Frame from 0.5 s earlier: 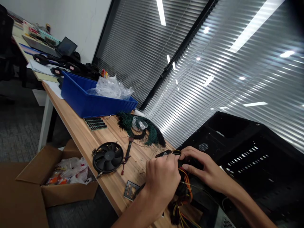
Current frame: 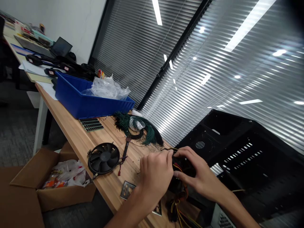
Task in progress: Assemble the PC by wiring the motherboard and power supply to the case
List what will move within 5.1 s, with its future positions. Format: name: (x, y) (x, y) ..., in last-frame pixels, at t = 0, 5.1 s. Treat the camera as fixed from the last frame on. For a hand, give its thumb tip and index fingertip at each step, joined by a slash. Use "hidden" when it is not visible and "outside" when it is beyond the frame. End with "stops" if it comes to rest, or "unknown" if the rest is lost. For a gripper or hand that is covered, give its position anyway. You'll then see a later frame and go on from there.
motherboard with green slots: (175, 160) (162, 155)
right hand: (176, 168)/(175, 158) (173, 159)/(171, 163)

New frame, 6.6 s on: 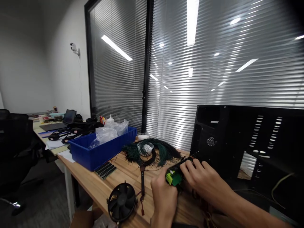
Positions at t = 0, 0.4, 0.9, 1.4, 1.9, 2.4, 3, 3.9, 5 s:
motherboard with green slots: (177, 174) (178, 174) (179, 177) (181, 178) (177, 179) (173, 179) (177, 177) (176, 184) (182, 185)
multicolored power supply cable bundle: (202, 203) (203, 201) (204, 207) (209, 215) (209, 214) (194, 200) (200, 205) (208, 217) (200, 211)
left hand: (168, 181)/(175, 171) (171, 180)/(177, 170) (171, 183)/(178, 171) (171, 186)/(179, 170) (169, 185)/(177, 173) (165, 183)/(173, 175) (161, 184)/(179, 176) (188, 195)/(193, 184) unknown
right hand: (192, 169)/(188, 170) (188, 169)/(192, 175) (190, 172)/(193, 178) (192, 176)/(196, 182) (191, 173)/(190, 175) (195, 196)/(196, 201) (189, 177)/(179, 179) (207, 190)/(200, 192) (197, 186)/(194, 188)

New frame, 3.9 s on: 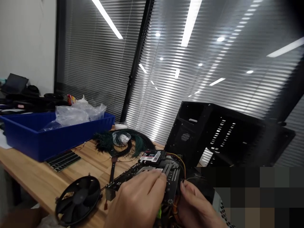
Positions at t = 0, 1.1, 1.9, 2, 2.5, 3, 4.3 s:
motherboard with green slots: (150, 177) (155, 178) (150, 169) (149, 168) (154, 171) (158, 177) (163, 182)
multicolored power supply cable bundle: (176, 209) (168, 203) (165, 193) (165, 193) (168, 198) (170, 204) (172, 209)
metal I/O shield plate: (141, 223) (141, 223) (141, 223) (143, 227) outside stops
right hand: (179, 183)/(172, 184) (170, 178)/(166, 181) (152, 161)/(148, 172) (154, 162)/(149, 173) unknown

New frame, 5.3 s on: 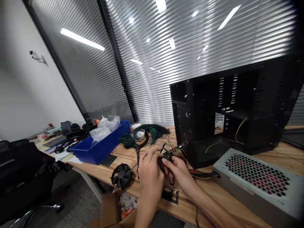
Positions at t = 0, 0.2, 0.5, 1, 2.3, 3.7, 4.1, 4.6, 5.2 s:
motherboard with green slots: (164, 157) (164, 157) (162, 161) (162, 158) (157, 161) (161, 159) (162, 158) (162, 158) (159, 158)
multicolored power supply cable bundle: (191, 173) (191, 173) (172, 172) (177, 174) (176, 179) (172, 175) (173, 175) (172, 174) (170, 173)
left hand: (155, 164)/(164, 156) (155, 162)/(164, 156) (157, 160)/(162, 161) (160, 163)/(162, 168) (162, 166)/(166, 169) (161, 164)/(166, 160) (162, 163)/(166, 159) (163, 164)/(167, 160) (161, 161)/(165, 158)
right hand: (161, 157)/(165, 165) (162, 156)/(166, 166) (162, 155)/(169, 166) (167, 157)/(170, 167) (167, 163)/(169, 164) (167, 161)/(167, 166) (167, 161)/(171, 168) (170, 162)/(171, 168) (164, 164)/(169, 172)

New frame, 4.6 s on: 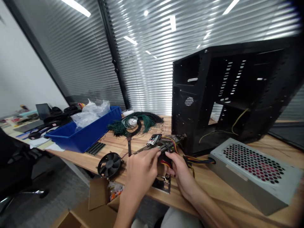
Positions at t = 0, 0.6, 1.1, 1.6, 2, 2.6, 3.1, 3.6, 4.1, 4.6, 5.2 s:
multicolored power supply cable bundle: (166, 164) (164, 164) (162, 161) (163, 164) (164, 161) (165, 165) (168, 165) (169, 160) (170, 154) (169, 161) (170, 164)
left hand: (157, 154)/(162, 150) (155, 151)/(160, 148) (151, 154)/(155, 149) (155, 153)/(158, 151) (153, 150)/(157, 148) (159, 154)/(160, 153) (161, 154)/(164, 153) (150, 151)/(150, 138) (159, 151)/(154, 138) (163, 151)/(157, 141) (161, 146)/(156, 138)
right hand: (165, 152)/(165, 158) (159, 155)/(162, 162) (159, 152)/(161, 159) (161, 155)/(163, 163) (161, 149)/(160, 159) (163, 156)/(164, 166) (165, 157)/(165, 167) (164, 144)/(167, 154) (167, 139)/(175, 150) (160, 143)/(169, 156) (159, 141)/(166, 151)

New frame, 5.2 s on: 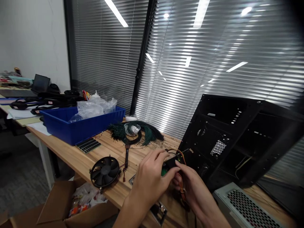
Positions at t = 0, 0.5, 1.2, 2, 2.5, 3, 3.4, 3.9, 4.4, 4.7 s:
motherboard with green slots: (169, 163) (166, 162) (164, 160) (163, 159) (163, 159) (165, 159) (165, 158) (164, 159) stops
multicolored power supply cable bundle: (182, 190) (178, 185) (173, 181) stops
left hand: (176, 167)/(172, 156) (172, 168)/(167, 156) (163, 163)/(165, 155) (162, 161)/(164, 155) (162, 161)/(163, 156) (163, 160)/(164, 156) (163, 160)/(166, 153) (165, 162)/(167, 156) (164, 161)/(166, 156) (166, 164)/(166, 157)
right hand: (175, 161)/(176, 173) (183, 168)/(180, 165) (176, 165)/(169, 154) (176, 162)/(171, 154) (178, 162)/(172, 156) (177, 160)/(172, 155) (172, 162)/(168, 153) (173, 163)/(167, 155) (173, 161)/(168, 155) (172, 160)/(169, 157)

